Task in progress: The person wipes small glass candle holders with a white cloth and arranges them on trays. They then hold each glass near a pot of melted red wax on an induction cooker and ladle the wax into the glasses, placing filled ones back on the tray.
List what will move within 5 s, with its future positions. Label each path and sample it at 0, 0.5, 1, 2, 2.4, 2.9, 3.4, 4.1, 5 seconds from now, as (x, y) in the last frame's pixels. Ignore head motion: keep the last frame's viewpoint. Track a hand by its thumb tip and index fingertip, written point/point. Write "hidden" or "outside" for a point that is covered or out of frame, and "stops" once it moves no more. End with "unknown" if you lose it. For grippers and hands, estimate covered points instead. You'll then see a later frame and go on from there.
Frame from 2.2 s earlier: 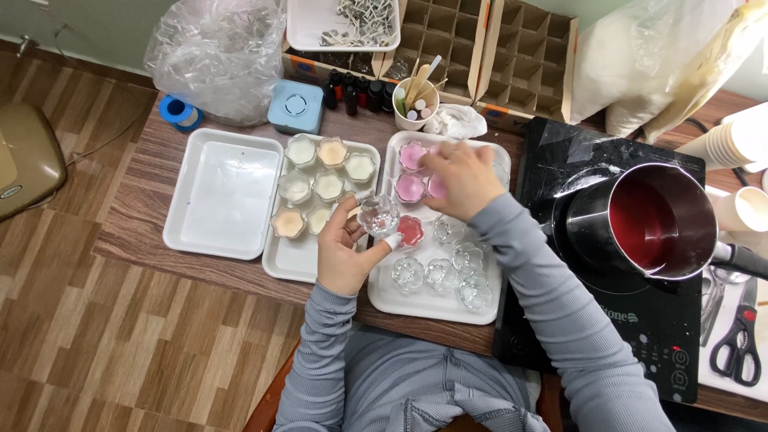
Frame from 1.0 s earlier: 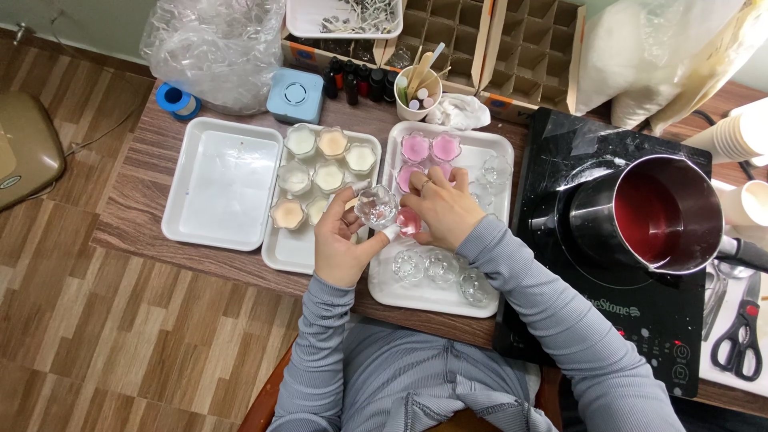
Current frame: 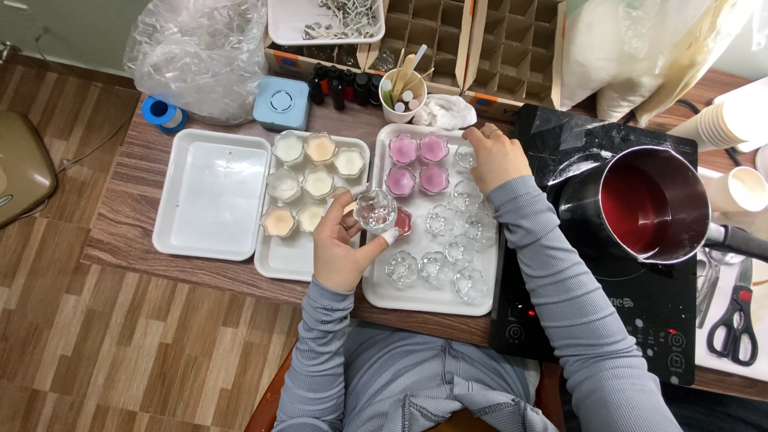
clear glass candle holder: (376, 211) (377, 209) (380, 208) (506, 205) (466, 209) (453, 208) stops
clear glass candle holder: (466, 156) (466, 153) (466, 149) (490, 151) stops
clear glass candle holder: (466, 194) (466, 194) (463, 182) (472, 179) stops
clear glass candle holder: (440, 221) (440, 221) (440, 221) (440, 221) (440, 221) (440, 221) (456, 204) (473, 207) (473, 207)
left hand: (392, 235)/(365, 191) (394, 233)/(370, 188) (396, 232)/(372, 189) (485, 232)/(487, 177) (447, 221)/(442, 176) (451, 223)/(438, 190) (459, 240)/(456, 224) (520, 303)/(542, 285) (546, 293)/(563, 274)
right hand: (476, 167)/(467, 136) (474, 185)/(481, 167) (478, 166)/(478, 153) (499, 204)/(497, 191) (515, 180)/(516, 172) (502, 181)/(507, 178) (493, 195)/(495, 190) (530, 237)/(519, 220) (583, 358)/(598, 333)

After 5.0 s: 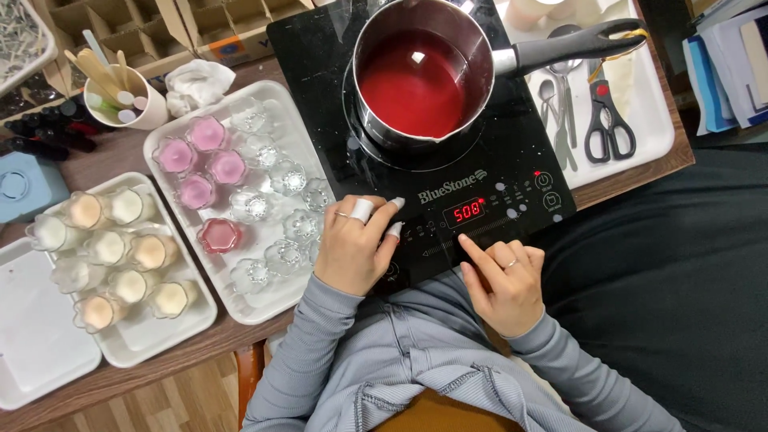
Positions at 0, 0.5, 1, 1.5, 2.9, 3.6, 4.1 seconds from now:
clear glass candle holder: (250, 118) (250, 118) (250, 118) (250, 118) (242, 132) (230, 129) (230, 129)
clear glass candle holder: (288, 180) (288, 180) (288, 180) (288, 180) (288, 180) (289, 189) (277, 199)
left hand: (395, 229)/(398, 202) (398, 227)/(401, 199) (392, 225)/(395, 197) (382, 224)/(382, 196) (256, 224)/(260, 210) (261, 213)/(267, 212) (280, 242)/(284, 241)
right hand: (464, 264)/(462, 236) (465, 264)/(466, 236) (447, 275)/(443, 245) (437, 276)/(430, 250) (270, 118)/(264, 104) (313, 164)/(321, 167) (334, 167)/(330, 171)

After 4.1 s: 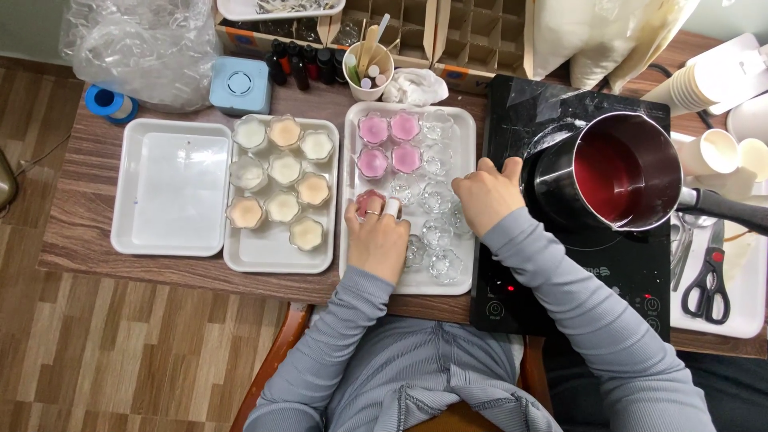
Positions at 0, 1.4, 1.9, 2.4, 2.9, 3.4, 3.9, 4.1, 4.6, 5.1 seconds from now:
clear glass candle holder: (461, 220) (461, 220) (461, 220) (459, 222) (450, 250) (427, 262) stops
clear glass candle holder: (444, 265) (444, 265) (444, 265) (402, 262) (400, 259) stops
left hand: (402, 231)/(401, 233) (364, 260)/(367, 248) (363, 259)/(368, 241) (399, 278)/(396, 266) (395, 276)/(393, 267) (387, 277)/(388, 268) (388, 243)/(384, 221) (409, 238)/(409, 215) (432, 239)/(436, 214) (490, 255)/(502, 233)
right hand: (472, 196)/(465, 197) (434, 255)/(433, 251) (413, 248)/(417, 243) (458, 237)/(452, 219) (459, 268)/(447, 247) (432, 286)/(425, 275) (471, 273)/(474, 252) (476, 260)/(473, 238) (461, 259)/(453, 223) (542, 252)/(547, 236)

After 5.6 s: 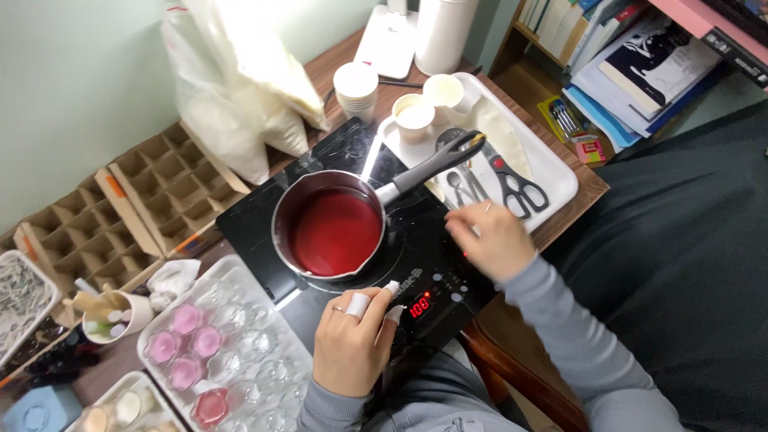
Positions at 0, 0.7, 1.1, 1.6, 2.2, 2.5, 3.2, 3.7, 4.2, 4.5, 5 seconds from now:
large metal spoon: hidden hidden hidden (471, 171) (474, 164) (475, 156) (458, 98) (375, 192) (343, 203) (331, 217) (343, 188)
left hand: (394, 313)/(391, 286) (419, 310)/(419, 270) (410, 310)/(410, 274) (408, 315)/(409, 277) (403, 318)/(405, 278) (407, 317)/(404, 277) (407, 316)/(405, 280) (400, 325)/(392, 290) (359, 341)/(346, 308) (359, 334)/(346, 302) (353, 335)/(341, 304)
right hand: (451, 226)/(452, 217) (472, 185)/(474, 179) (480, 177)/(481, 173) (480, 176)/(483, 168) (469, 177)/(476, 165) (485, 168)/(486, 164) (491, 126)/(485, 118) (394, 192)/(394, 181) (349, 188)/(353, 178) (347, 192)/(338, 194) (352, 154)/(350, 160)

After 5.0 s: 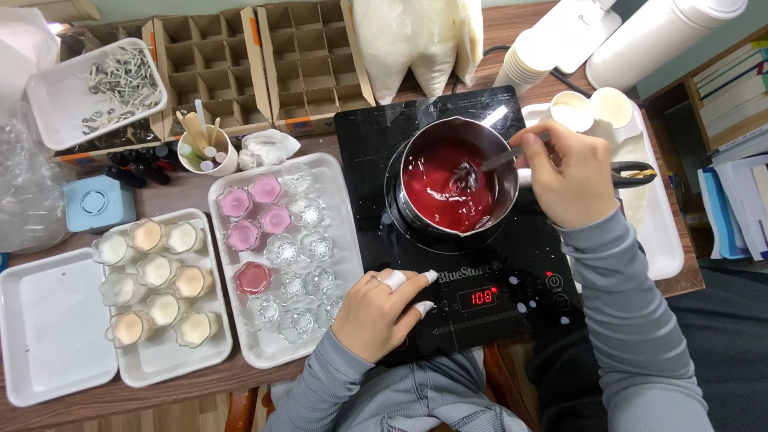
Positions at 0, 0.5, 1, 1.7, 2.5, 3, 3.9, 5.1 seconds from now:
clear glass candle holder: (299, 182) (299, 182) (299, 182) (299, 182) (299, 182) (299, 182) (304, 177) (350, 240)
large metal spoon: (492, 163) (441, 196) (479, 196) (466, 212) (448, 217) (447, 172) (438, 195) (484, 188)
left hand: (426, 306)/(430, 271) (420, 301)/(423, 269) (425, 300)/(428, 268) (400, 287)/(394, 276) (288, 238)/(279, 219) (282, 198)/(257, 162) (317, 191)/(284, 169) (348, 254)/(341, 211)
right hand: (527, 135)/(517, 139) (476, 208)/(462, 200) (500, 201)/(496, 198) (495, 225)/(486, 218) (485, 236)/(473, 230) (470, 193)/(459, 183) (469, 222)/(456, 210) (515, 197)/(511, 189)

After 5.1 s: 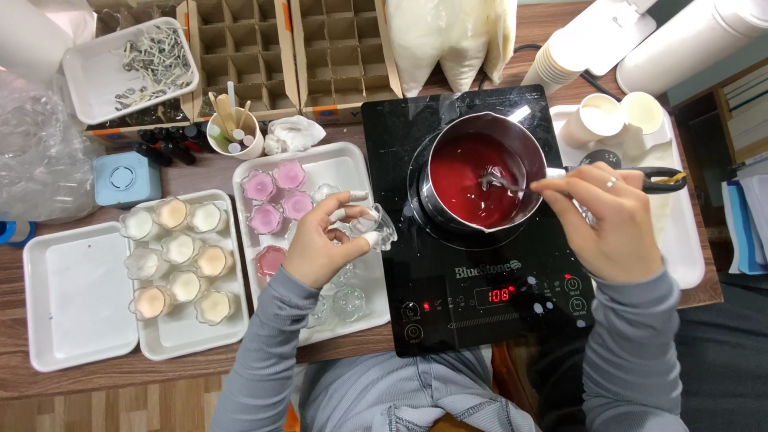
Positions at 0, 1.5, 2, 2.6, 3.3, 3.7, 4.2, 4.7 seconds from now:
clear glass candle holder: (373, 228) (394, 234) (380, 231) (382, 237) (383, 244) (392, 238) (400, 229) (401, 226)
large metal spoon: (511, 184) (507, 215) (476, 181) (502, 179) (498, 192) (480, 215) (520, 197) (508, 201)
left hand: (369, 242)/(364, 200) (402, 259)/(396, 215) (395, 255)/(378, 212) (401, 261)/(379, 213) (401, 264)/(382, 219) (408, 262)/(389, 217) (411, 253)/(392, 207) (408, 249)/(393, 203)
right hand: (543, 194)/(539, 185) (553, 213)/(546, 207) (505, 209)/(496, 196) (531, 189)/(528, 181) (538, 196)/(534, 192) (521, 218)/(514, 208) (579, 202)/(570, 196) (564, 206)/(557, 198)

